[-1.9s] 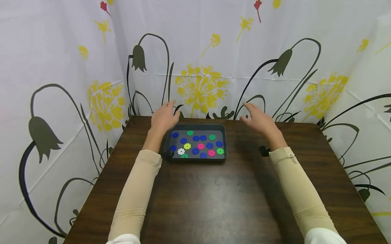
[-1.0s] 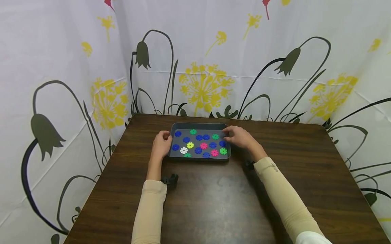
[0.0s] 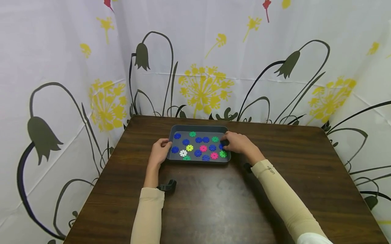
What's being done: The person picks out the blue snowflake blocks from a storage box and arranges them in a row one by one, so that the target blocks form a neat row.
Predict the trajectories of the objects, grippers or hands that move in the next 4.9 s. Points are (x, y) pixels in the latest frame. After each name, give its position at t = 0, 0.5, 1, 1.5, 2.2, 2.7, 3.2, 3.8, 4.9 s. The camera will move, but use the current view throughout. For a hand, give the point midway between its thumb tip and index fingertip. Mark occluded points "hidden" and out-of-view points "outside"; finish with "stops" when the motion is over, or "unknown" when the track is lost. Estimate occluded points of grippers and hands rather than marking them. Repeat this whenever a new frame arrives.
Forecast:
blue snowflake block: (222, 146) (221, 147) (222, 148) (222, 148) (221, 147) (221, 148) (222, 142) (228, 141) (238, 144)
right hand: (214, 144) (213, 145) (213, 146) (213, 146) (214, 145) (215, 145) (217, 141) (224, 140) (235, 142)

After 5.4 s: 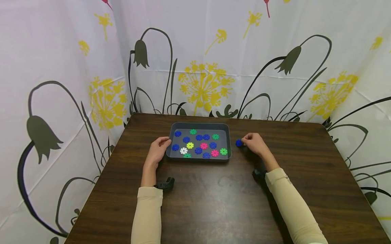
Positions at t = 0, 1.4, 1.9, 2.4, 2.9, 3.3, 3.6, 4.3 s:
right hand: (235, 141) (226, 134) (215, 137) (209, 140) (205, 142) stops

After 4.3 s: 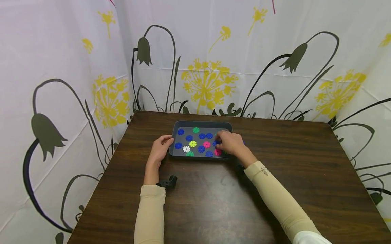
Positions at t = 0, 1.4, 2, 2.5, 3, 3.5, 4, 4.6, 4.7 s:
blue snowflake block: (216, 144) (218, 142) (233, 136) (243, 137) (249, 140) (248, 143) stops
right hand: (208, 143) (211, 140) (227, 135) (239, 136) (243, 138) (243, 142) (242, 138) (220, 138) (216, 140)

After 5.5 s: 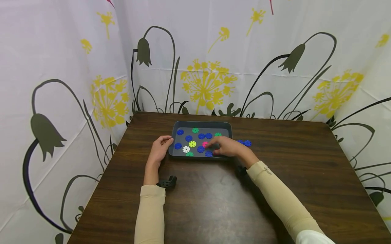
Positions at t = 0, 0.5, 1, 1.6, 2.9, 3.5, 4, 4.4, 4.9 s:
blue snowflake block: (209, 155) (209, 155) (209, 153) (208, 151) (232, 140) (245, 137) (254, 139) (256, 141) (256, 143)
right hand: (202, 150) (202, 153) (203, 149) (203, 148) (227, 138) (240, 136) (249, 138) (251, 140) (251, 142)

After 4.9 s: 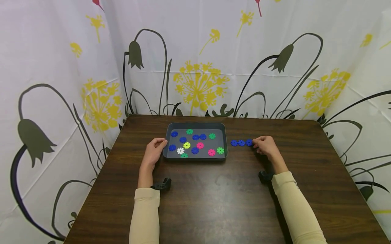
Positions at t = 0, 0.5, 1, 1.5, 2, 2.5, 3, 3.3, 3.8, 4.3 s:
right hand: (244, 142) (245, 142) (244, 139) (230, 133) (213, 136) (198, 140) (189, 144) (187, 146) (186, 148) (186, 150)

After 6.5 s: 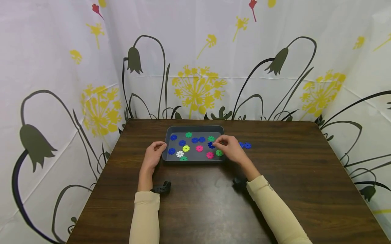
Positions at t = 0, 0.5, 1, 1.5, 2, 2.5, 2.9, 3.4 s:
blue snowflake block: (211, 144) (225, 139) (238, 137) (250, 139) (255, 143) stops
right hand: (206, 144) (221, 139) (234, 137) (245, 138) (250, 142) (249, 143) (250, 143) (247, 140)

